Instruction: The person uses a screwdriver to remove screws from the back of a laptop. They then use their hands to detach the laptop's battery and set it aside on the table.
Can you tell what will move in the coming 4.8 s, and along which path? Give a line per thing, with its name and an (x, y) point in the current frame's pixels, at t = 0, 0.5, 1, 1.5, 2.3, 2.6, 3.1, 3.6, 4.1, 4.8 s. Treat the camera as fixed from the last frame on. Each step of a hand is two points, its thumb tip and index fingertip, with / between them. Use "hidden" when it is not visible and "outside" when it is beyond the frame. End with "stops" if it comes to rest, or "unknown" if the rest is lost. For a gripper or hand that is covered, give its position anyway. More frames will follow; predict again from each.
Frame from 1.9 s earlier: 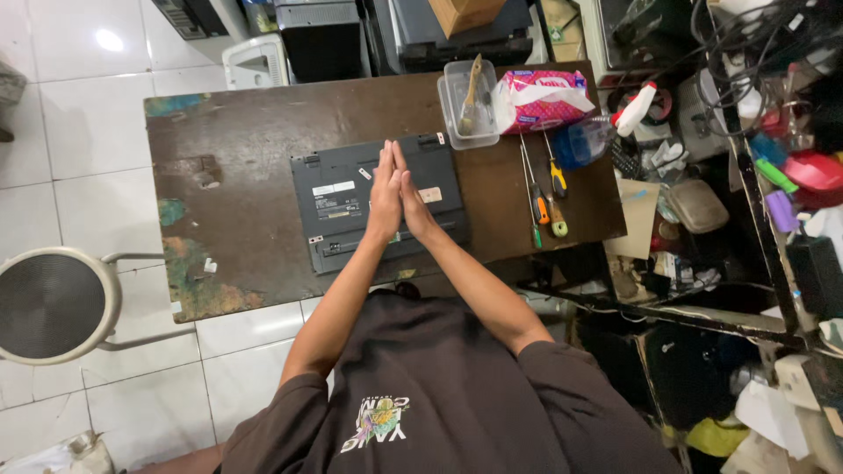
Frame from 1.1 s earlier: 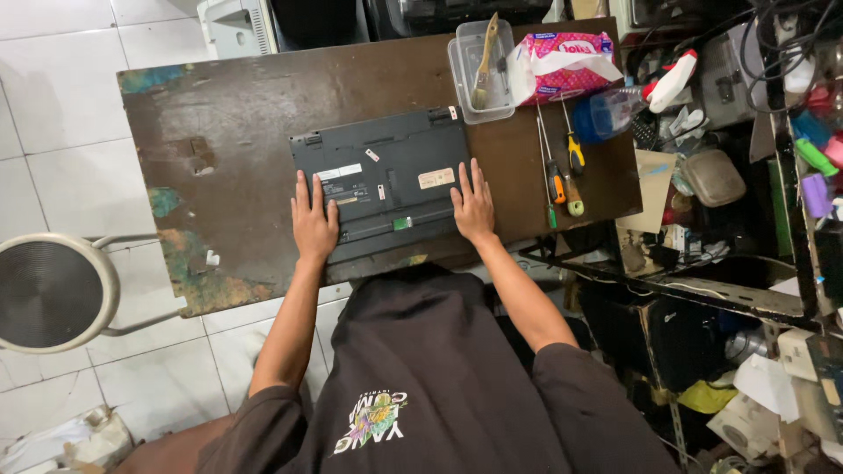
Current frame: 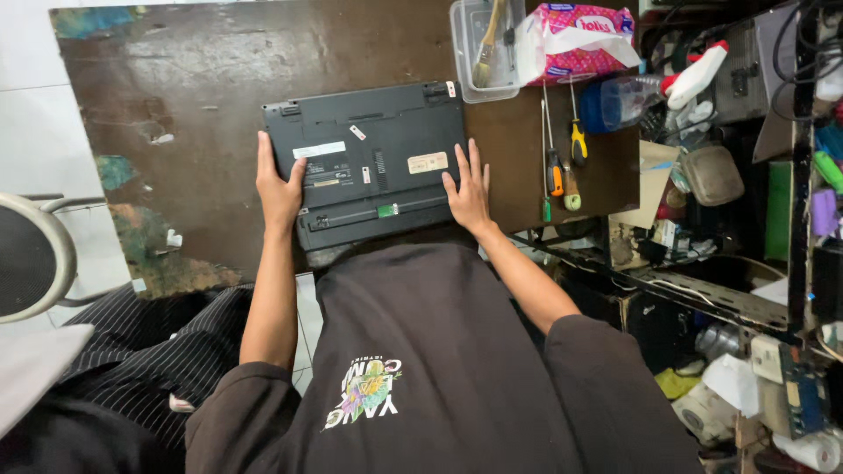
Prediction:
small black precision screwdriver: hidden (507, 39) (504, 38) (464, 121) (380, 153) (391, 106) (382, 110) (377, 116) (385, 108) (394, 126)
left hand: (300, 161)/(259, 132) (298, 162)/(261, 135) (297, 162)/(260, 135) (378, 157)/(377, 130) (372, 151)/(374, 136) (356, 140)/(353, 120) (362, 149)/(358, 124) (354, 144)/(353, 120) (355, 140)/(358, 123) (348, 144)/(348, 124)
right hand: (444, 171)/(456, 142) (505, 53)/(510, 38) (510, 49)/(509, 45) (460, 126)/(467, 112) (378, 160)/(380, 145) (381, 118)/(388, 104) (375, 116)/(377, 104) (371, 125)/(373, 112) (376, 126)/(377, 112) (389, 141)/(382, 118)

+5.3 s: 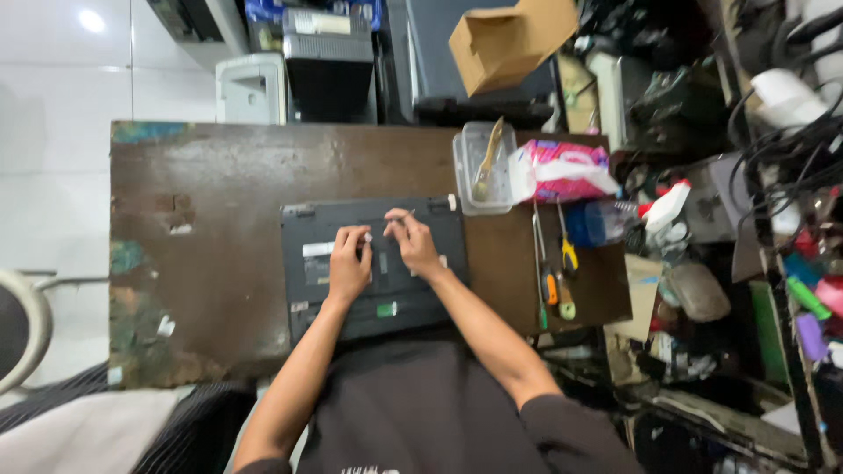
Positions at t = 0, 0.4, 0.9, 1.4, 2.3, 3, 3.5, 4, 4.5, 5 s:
small black precision screwdriver: (400, 217) (403, 220) (398, 223) (386, 220) (379, 217) hidden hidden hidden hidden hidden
left hand: (366, 243)/(371, 227) (367, 246)/(371, 230) (367, 246)/(371, 230) (381, 235)/(383, 221) (384, 229)/(383, 213) (389, 227)/(383, 212) (390, 228)/(390, 226) (383, 228)/(385, 229) (393, 227)/(388, 221) (381, 225)/(380, 225)

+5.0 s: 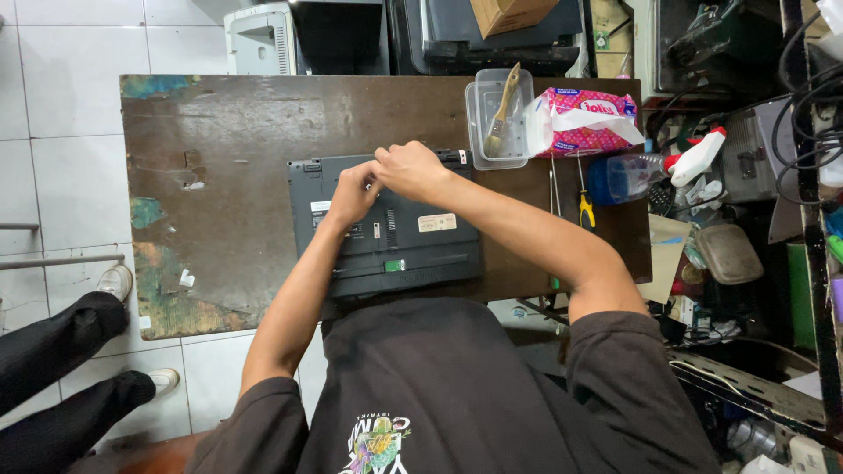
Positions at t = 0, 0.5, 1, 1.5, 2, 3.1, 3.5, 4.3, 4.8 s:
small black precision screwdriver: hidden hidden (407, 166) (431, 188) (431, 192) (452, 211) (504, 205) (512, 203) (520, 206)
left hand: (386, 179)/(385, 179) (380, 190)/(380, 175) (383, 192)/(384, 182) (384, 185)/(384, 184) (390, 175)/(387, 176) (386, 175)/(386, 177) (386, 172)/(383, 172) (386, 189)/(381, 170) (518, 228)/(516, 219)
right hand: (388, 172)/(387, 170) (387, 177)/(383, 169) (408, 169)/(408, 165) (436, 187)/(432, 190) (436, 195)/(436, 189) (447, 213)/(453, 206) (497, 206)/(505, 202) (505, 206)/(515, 196) (560, 216)/(565, 211)

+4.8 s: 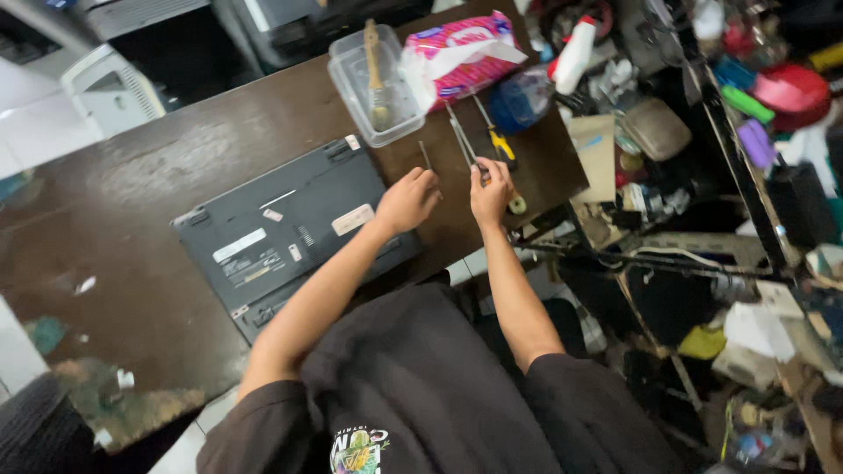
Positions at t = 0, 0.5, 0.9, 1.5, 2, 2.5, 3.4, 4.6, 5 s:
yellow and black screwdriver: (501, 142) (501, 142) (504, 147) (388, 181) (277, 191) (279, 192) (259, 195) (259, 192) (267, 185)
left hand: (435, 196)/(431, 187) (512, 170)/(506, 153) (514, 165)/(508, 152) (362, 171)/(369, 166) (277, 217)/(261, 201) (291, 205)/(284, 196) (268, 208)/(270, 188) (275, 199)/(274, 185) (272, 202)/(273, 187)
right hand: (474, 166)/(477, 159) (503, 157)/(517, 143) (505, 157)/(511, 145) (395, 180)/(391, 164) (272, 187)/(275, 183) (275, 186)/(280, 185) (268, 203)/(251, 189) (252, 210)/(236, 198) (252, 203)/(249, 182)

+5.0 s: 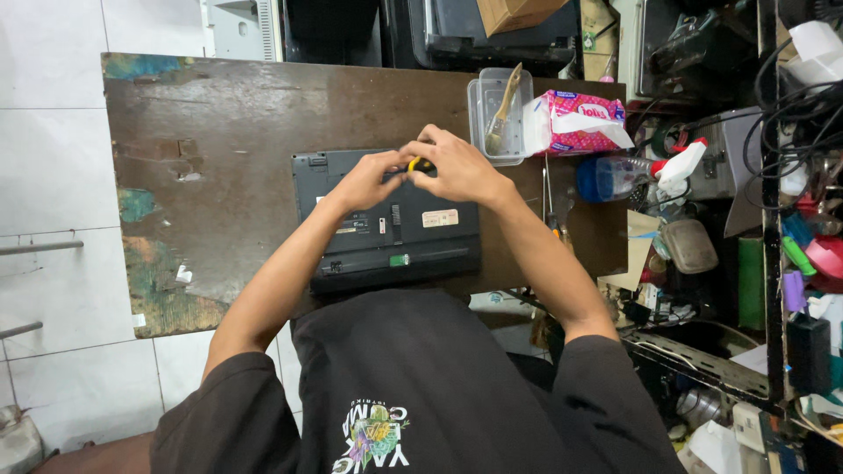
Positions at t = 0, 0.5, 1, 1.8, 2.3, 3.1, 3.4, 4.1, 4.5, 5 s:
yellow and black screwdriver: (415, 163) (406, 168) (407, 155) (432, 158) (436, 159) (444, 164) (445, 165) (459, 179) (459, 188) (441, 208)
left hand: (405, 178)/(412, 166) (410, 182)/(407, 168) (394, 180)/(408, 155) (396, 180)/(396, 177) (393, 182)/(393, 178) (401, 180)/(391, 172) (390, 186)/(394, 172) (402, 178)/(399, 172) (416, 146)/(406, 145) (491, 146)/(487, 140)
right hand: (407, 174)/(407, 155) (405, 185)/(399, 155) (402, 169)/(404, 148) (428, 162)/(429, 149) (432, 161)/(434, 150) (442, 164)/(446, 155) (443, 165)/(446, 154) (460, 177)/(467, 171) (464, 186)/(471, 177) (453, 205)/(459, 198)

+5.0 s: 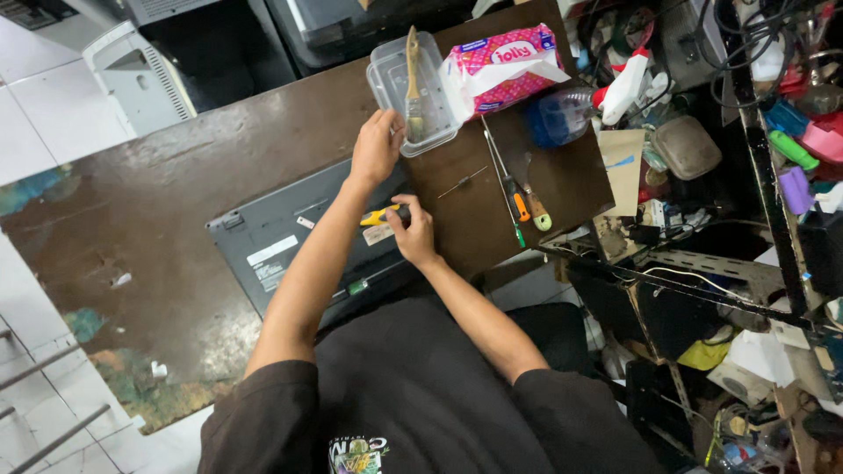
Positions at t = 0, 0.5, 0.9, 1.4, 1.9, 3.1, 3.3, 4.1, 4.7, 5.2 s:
yellow and black screwdriver: (378, 217) (421, 168) (432, 176) (393, 195) (333, 273) (318, 242) (311, 234) (339, 242) (412, 171) (411, 172)
left hand: (407, 132)/(399, 129) (418, 139)/(414, 132) (425, 126)/(423, 117) (346, 212)/(354, 204) (343, 285)/(341, 264) (327, 280)/(313, 258) (324, 275)/(297, 256) (319, 269)/(292, 242) (392, 247)/(387, 211) (395, 246)/(389, 211)
right hand: (389, 210)/(394, 200) (424, 149)/(430, 148) (438, 130)/(437, 132) (399, 177)/(402, 161) (335, 269)/(326, 259) (325, 243)/(324, 228) (318, 239)/(315, 224) (343, 248)/(344, 233) (415, 177)/(423, 163) (413, 176)/(423, 165)

